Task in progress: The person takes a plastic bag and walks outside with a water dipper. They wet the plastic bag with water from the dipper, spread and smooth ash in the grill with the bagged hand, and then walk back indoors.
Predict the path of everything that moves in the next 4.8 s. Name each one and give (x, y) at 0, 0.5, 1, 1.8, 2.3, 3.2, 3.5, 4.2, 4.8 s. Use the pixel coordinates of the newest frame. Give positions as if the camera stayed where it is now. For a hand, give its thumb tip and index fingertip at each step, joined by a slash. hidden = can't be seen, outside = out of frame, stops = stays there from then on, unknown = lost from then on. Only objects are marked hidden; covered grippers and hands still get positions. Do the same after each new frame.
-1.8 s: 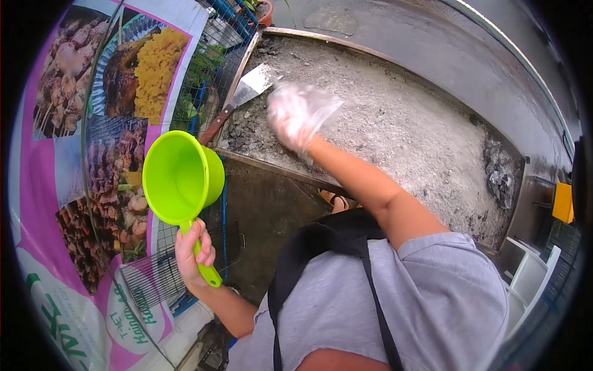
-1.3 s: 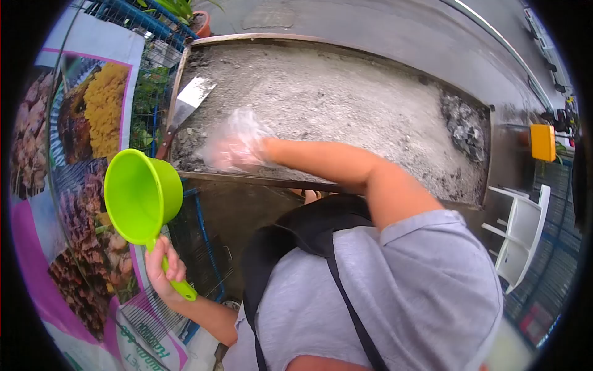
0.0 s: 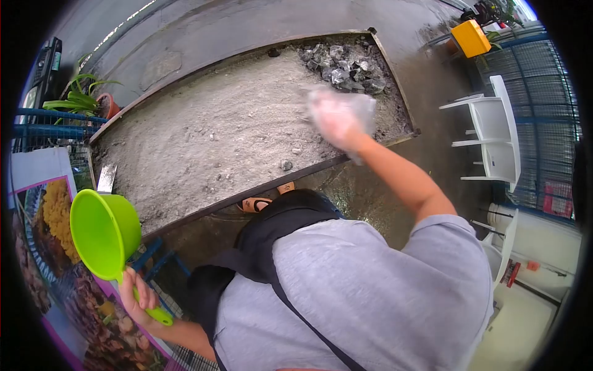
green plastic water dipper: (105, 237) (108, 232) (111, 234) (113, 248) (114, 250) (96, 234) (90, 199) (73, 183) (82, 224)
pile of charcoal lumps: (344, 68) (344, 68) (344, 68) (339, 67) (257, 138) stops
left hand: (121, 272)/(130, 271) (124, 270)/(131, 269) (128, 272)/(137, 275) (132, 283)/(140, 285) (132, 285)/(142, 291) (116, 249)/(121, 254) (107, 210)/(112, 213) (87, 188)/(90, 190) (100, 239)/(103, 242)
right hand: (319, 109)/(320, 98) (304, 135)/(289, 152) (347, 111)/(333, 105) (326, 84)/(330, 68) (250, 138)/(246, 137) (274, 76)/(271, 68) (272, 74)/(269, 61) (286, 71)/(278, 54) (251, 72)/(240, 62)

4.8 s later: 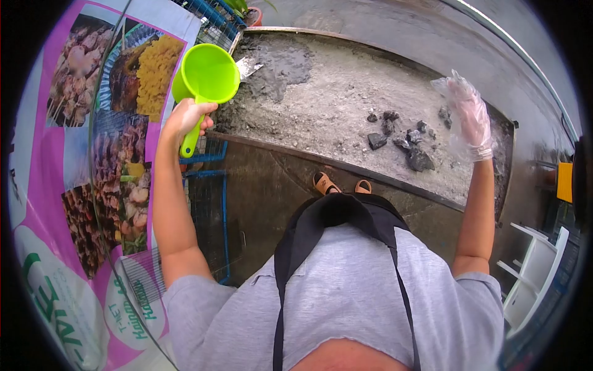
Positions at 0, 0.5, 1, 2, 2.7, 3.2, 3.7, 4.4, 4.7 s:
green plastic water dipper: (207, 79) (214, 106) (256, 63) (299, 40) (261, 121) (266, 108) (252, 113) (233, 118) (230, 125)
pile of charcoal lumps: (403, 143) (403, 143) (403, 143) (403, 143) (403, 143) (403, 143) (403, 143) (392, 149) (403, 146)
left hand: (215, 105)/(213, 111) (222, 138)/(218, 145) (265, 99)/(257, 105) (302, 72)/(293, 78) (259, 165)/(246, 175) (273, 149)/(267, 158) (268, 150)/(266, 158) (250, 155)/(248, 165) (246, 158)/(245, 170)
right hand: (461, 98)/(453, 83) (470, 98)/(464, 79) (497, 123)/(493, 104) (504, 135)/(498, 120) (488, 129)/(481, 109) (511, 142)/(508, 131) (446, 100)/(452, 99) (424, 126)/(415, 114) (497, 146)/(498, 138)

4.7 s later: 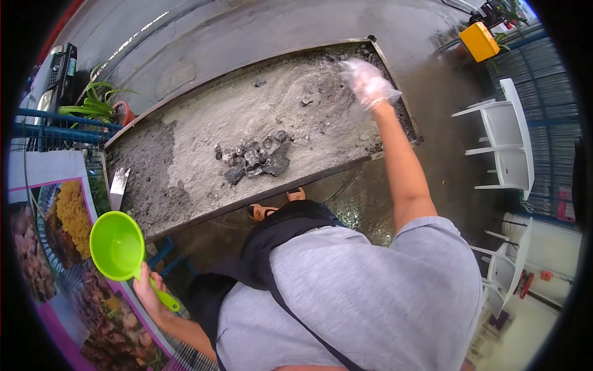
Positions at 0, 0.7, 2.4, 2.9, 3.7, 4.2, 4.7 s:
green plastic water dipper: (118, 248) (116, 234) (117, 241) (119, 240) (125, 246) (130, 240) (135, 240)
pile of charcoal lumps: (256, 158) (256, 158) (256, 158) (239, 166) (245, 167) (242, 163) (232, 164)
left hand: (141, 262)/(148, 270) (140, 252)/(147, 261) (141, 258)/(147, 266) (143, 256)/(150, 261) (151, 262)/(157, 266) (155, 256)/(162, 262) (162, 256)/(167, 260)
right hand: (349, 79)/(347, 69) (318, 99)/(312, 102) (303, 122)/(299, 106) (247, 173)/(237, 141) (237, 107)/(231, 117) (263, 147)/(253, 139) (260, 177)/(245, 151)

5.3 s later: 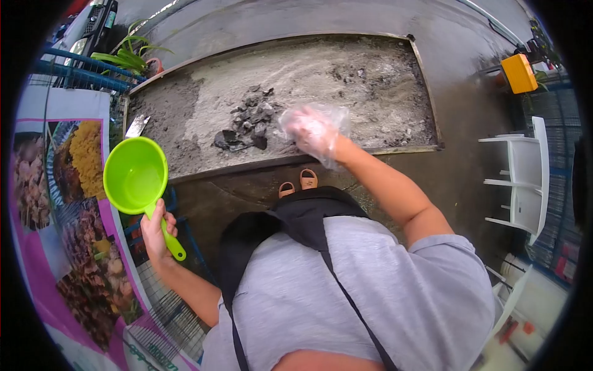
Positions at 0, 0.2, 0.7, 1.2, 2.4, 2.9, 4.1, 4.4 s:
green plastic water dipper: (136, 179) (133, 175) (127, 173) (135, 130) (493, 299) (484, 339) (473, 370) outside
pile of charcoal lumps: (247, 122) (247, 122) (254, 129) (259, 143) hidden hidden hidden hidden
left hand: (159, 201)/(164, 206) (156, 199)/(160, 203) (149, 198)/(154, 202) (154, 163)/(156, 170) (485, 302)/(484, 299) (482, 336)/(482, 333) (471, 369)/(471, 367) outside/(470, 370)
right hand: (291, 141)/(291, 132) (279, 126)/(271, 116) (221, 152)/(216, 147) (276, 110)/(271, 99) (430, 355)/(433, 353) outside outside outside

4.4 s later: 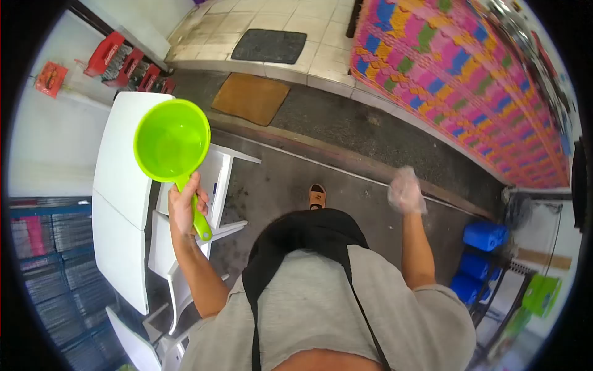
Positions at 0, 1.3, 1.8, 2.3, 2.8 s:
green plastic water dipper: (172, 145) outside outside outside outside
left hand: (195, 175)/(199, 182) outside outside outside outside
right hand: (401, 176)/(400, 180) outside outside outside outside

